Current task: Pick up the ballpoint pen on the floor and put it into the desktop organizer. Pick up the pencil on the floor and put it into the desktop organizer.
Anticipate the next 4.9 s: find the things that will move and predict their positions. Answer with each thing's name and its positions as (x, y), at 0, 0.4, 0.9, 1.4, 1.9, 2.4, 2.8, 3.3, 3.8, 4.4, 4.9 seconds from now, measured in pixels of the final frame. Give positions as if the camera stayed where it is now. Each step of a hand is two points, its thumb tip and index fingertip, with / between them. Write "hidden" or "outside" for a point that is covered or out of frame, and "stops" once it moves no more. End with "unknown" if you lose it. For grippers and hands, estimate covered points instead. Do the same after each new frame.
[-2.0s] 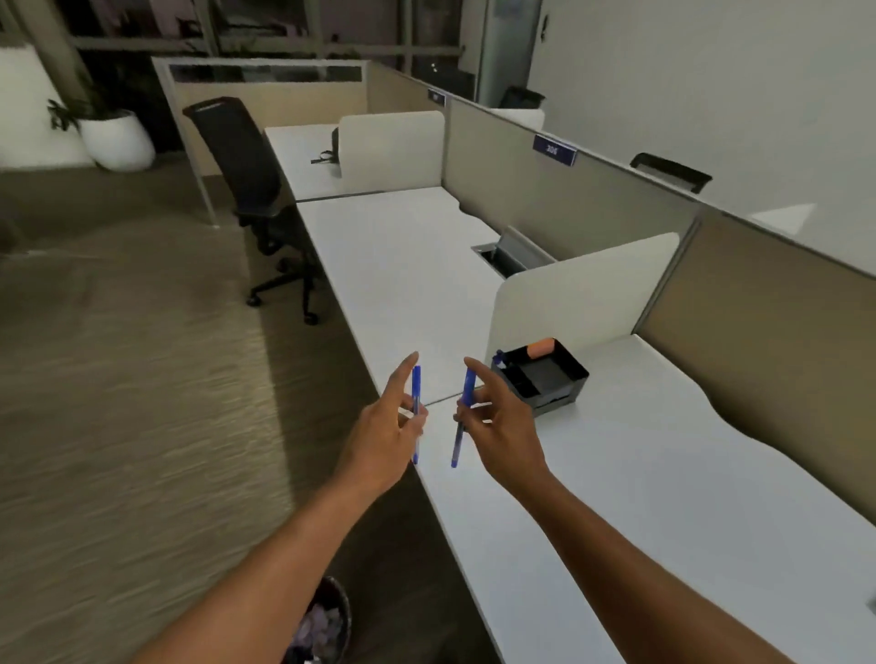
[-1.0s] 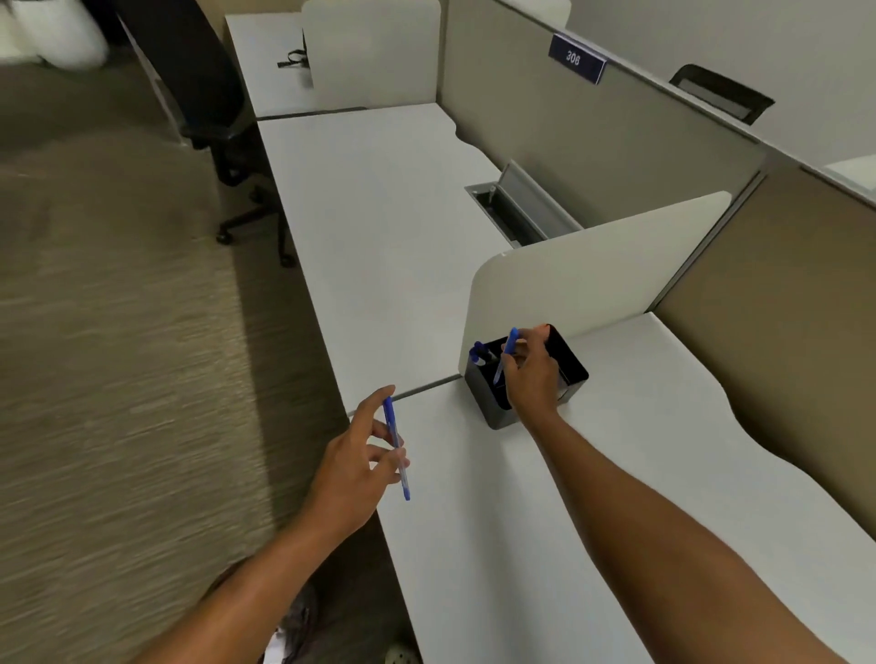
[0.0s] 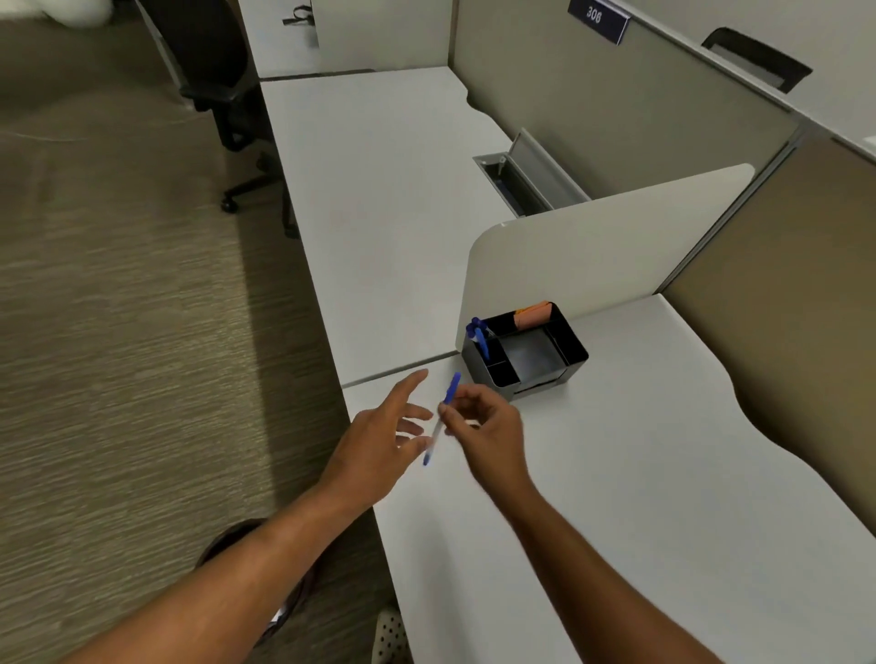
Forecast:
blue ballpoint pen with clear barrel: (441, 418) (493, 334) (483, 349) (453, 361) hidden hidden hidden hidden hidden hidden hidden
left hand: (434, 437)/(424, 367) (403, 439)/(393, 377) (384, 446)/(366, 383) (308, 477)/(291, 423) outside outside outside outside outside outside outside
right hand: (441, 408)/(445, 397) (497, 327)/(499, 319) (504, 355)/(497, 352) (326, 483)/(319, 467) outside outside outside outside outside outside outside

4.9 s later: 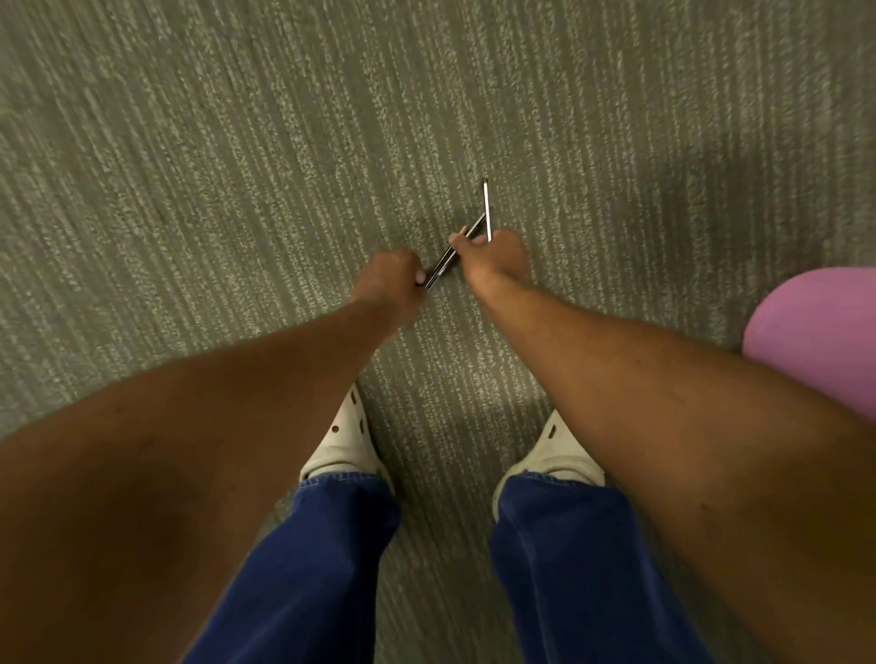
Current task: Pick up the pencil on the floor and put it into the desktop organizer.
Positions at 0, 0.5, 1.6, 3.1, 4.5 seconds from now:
right hand: (453, 230)/(470, 244) (439, 242)/(456, 245) unknown

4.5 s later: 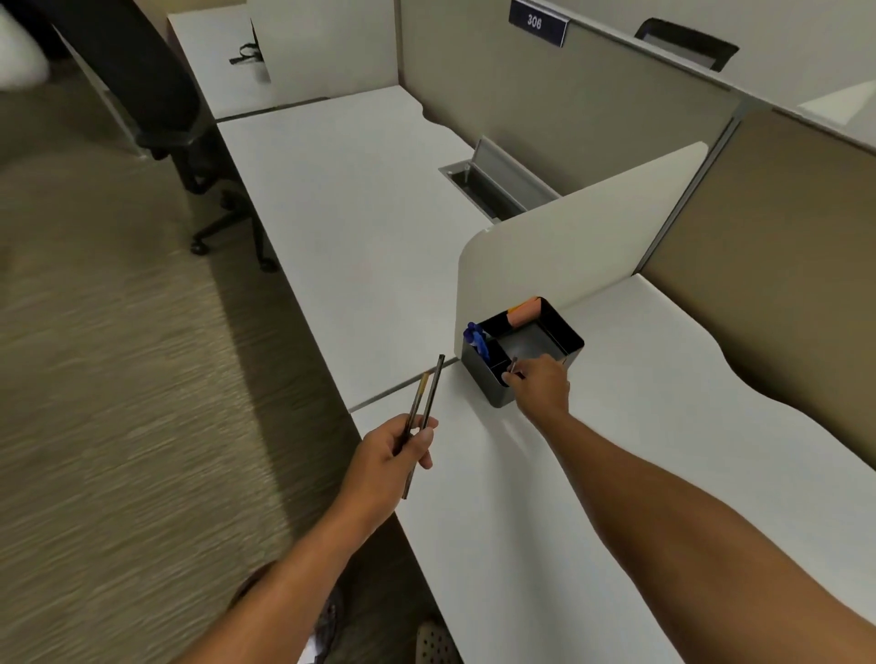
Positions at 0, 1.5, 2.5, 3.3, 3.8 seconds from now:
long silver and black pencil: (424, 424) (531, 346) (531, 362) hidden hidden
black pencil with yellow end: (412, 415) (439, 413) (457, 407) (515, 345) (527, 341)
left hand: (427, 426)/(438, 420) (449, 419)/(455, 425) (460, 417)/(469, 408) (429, 425)/(436, 383) (410, 428)/(414, 386)
right hand: (507, 372)/(513, 376) (530, 348)/(530, 342) (471, 403)/(476, 395) (520, 338)/(524, 331) (533, 328)/(537, 322)

